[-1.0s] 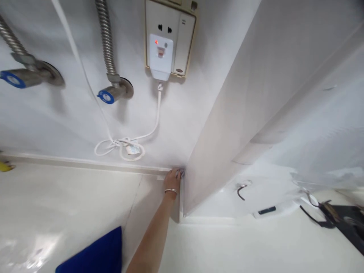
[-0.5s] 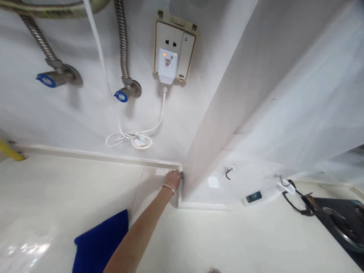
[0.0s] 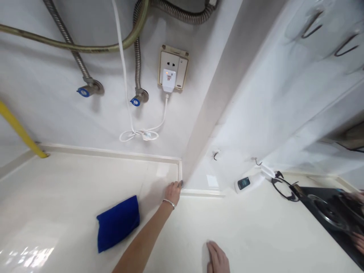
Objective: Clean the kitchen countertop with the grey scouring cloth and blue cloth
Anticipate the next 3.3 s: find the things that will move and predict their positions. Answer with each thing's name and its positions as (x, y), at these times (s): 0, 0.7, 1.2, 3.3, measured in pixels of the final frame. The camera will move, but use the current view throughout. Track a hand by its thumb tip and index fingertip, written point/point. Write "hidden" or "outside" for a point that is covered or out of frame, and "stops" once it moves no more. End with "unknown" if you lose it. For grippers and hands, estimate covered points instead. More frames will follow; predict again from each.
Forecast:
grey scouring cloth: (180, 184) (180, 190) (184, 194) (172, 194)
left hand: (177, 189)/(181, 183) (176, 188)/(177, 184) (181, 185)/(178, 186) (170, 186)/(172, 184)

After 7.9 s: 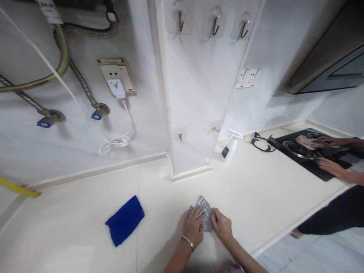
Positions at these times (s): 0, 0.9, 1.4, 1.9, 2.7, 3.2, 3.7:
grey scouring cloth: (204, 213) (206, 214) (212, 215) (315, 87) (166, 194) (160, 168) (156, 193)
left hand: (198, 229)/(206, 215) (151, 217)/(152, 205) unknown
right hand: (213, 214)/(209, 213) (207, 231)/(201, 215) (217, 221)/(213, 215) (295, 116)/(295, 97) (167, 208)/(163, 196) (154, 180)/(160, 167) (157, 206)/(156, 197)

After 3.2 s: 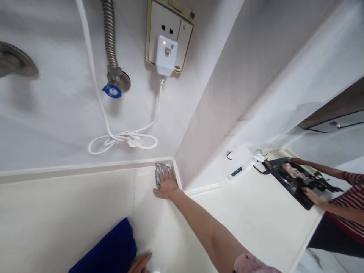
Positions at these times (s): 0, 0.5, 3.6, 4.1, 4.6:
grey scouring cloth: (163, 174) (157, 208) (221, 192) (205, 164) (207, 165)
right hand: (155, 189)/(162, 172) (161, 228)/(158, 214) (232, 200)/(229, 192) (213, 168)/(210, 163) (215, 170)/(210, 164)

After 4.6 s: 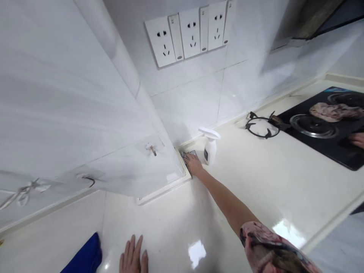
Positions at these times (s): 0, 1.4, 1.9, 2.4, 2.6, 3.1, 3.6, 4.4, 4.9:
grey scouring cloth: (188, 157) (217, 218) (221, 234) (219, 231) (221, 231) (220, 228) (226, 219) (232, 213) (229, 202)
right hand: (187, 164)/(183, 159) (221, 232)/(223, 225) (217, 223)/(221, 219) (259, 132)/(257, 122) (231, 216)/(233, 215) (234, 246)/(236, 246) (244, 232)/(247, 233) (237, 209)/(236, 201) (235, 201)/(233, 196)

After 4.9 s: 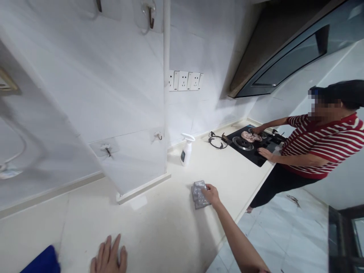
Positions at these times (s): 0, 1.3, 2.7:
grey scouring cloth: (200, 194) (210, 183) (210, 183)
blue cloth: (43, 262) outside (151, 203)
right hand: (205, 189)/(203, 187) (168, 255)/(167, 256) (145, 209)/(156, 194)

